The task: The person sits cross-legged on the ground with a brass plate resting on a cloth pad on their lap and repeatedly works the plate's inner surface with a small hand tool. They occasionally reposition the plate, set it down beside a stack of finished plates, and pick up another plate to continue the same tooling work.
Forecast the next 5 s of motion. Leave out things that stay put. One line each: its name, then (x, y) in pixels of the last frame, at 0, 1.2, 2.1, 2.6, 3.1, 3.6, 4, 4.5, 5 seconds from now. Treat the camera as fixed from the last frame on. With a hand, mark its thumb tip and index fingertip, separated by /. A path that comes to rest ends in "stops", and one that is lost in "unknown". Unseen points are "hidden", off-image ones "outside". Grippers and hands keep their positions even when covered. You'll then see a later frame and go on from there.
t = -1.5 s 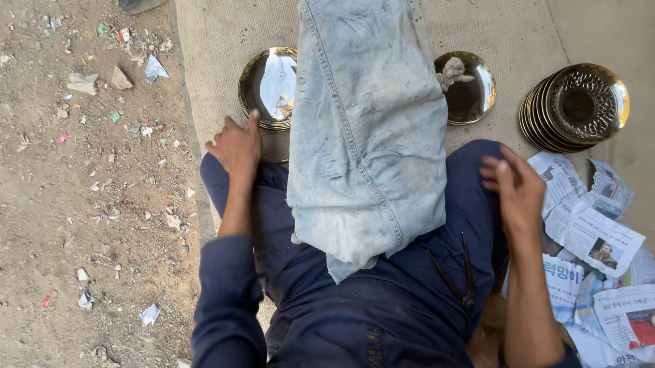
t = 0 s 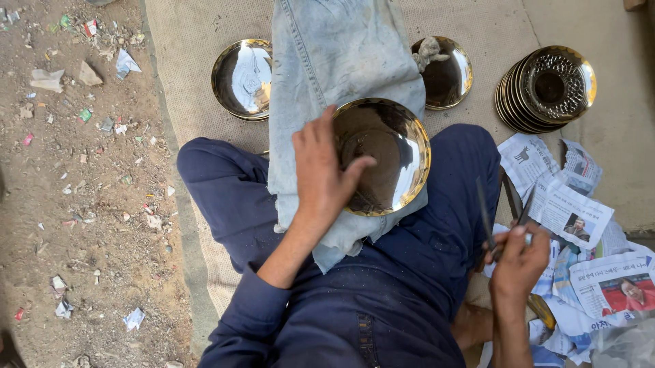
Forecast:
metal divider compass: (501, 225) (401, 161) (396, 161) (396, 147) (391, 164) stops
left hand: (364, 157)/(333, 109) (378, 171)/(330, 109) (378, 171)/(330, 109) (373, 167)/(329, 110) stops
right hand: (515, 227)/(514, 226) (398, 185)/(405, 130) (395, 186)/(394, 129) (392, 175)/(382, 113) (397, 194)/(394, 143) (399, 196)/(392, 146) (398, 197)/(390, 148) stops

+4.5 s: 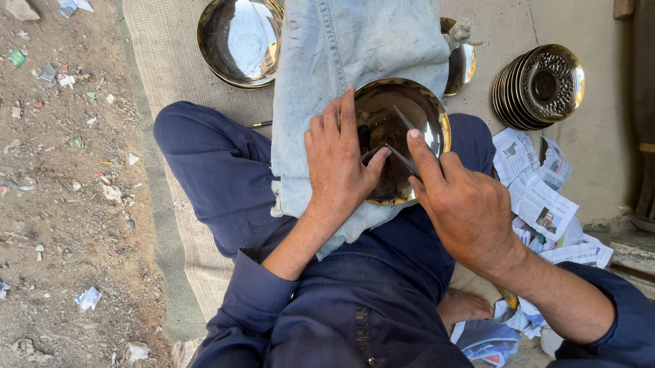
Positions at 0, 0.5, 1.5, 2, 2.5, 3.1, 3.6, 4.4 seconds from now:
metal divider compass: (414, 152) (414, 152) (415, 123) (414, 128) (415, 131) stops
left hand: (384, 156)/(349, 89) (384, 156)/(348, 90) (358, 94)/(347, 100) (338, 137)/(323, 152) (333, 152)/(322, 170) (333, 139)/(321, 158) (355, 92)/(336, 107) (335, 132)/(321, 154)
right hand: (412, 186)/(414, 134) (413, 186)/(412, 136) (409, 146)/(396, 89) (408, 152)/(413, 95) (407, 153)/(421, 99) (405, 153)/(427, 112) (403, 154)/(428, 119) (404, 156)/(425, 109)

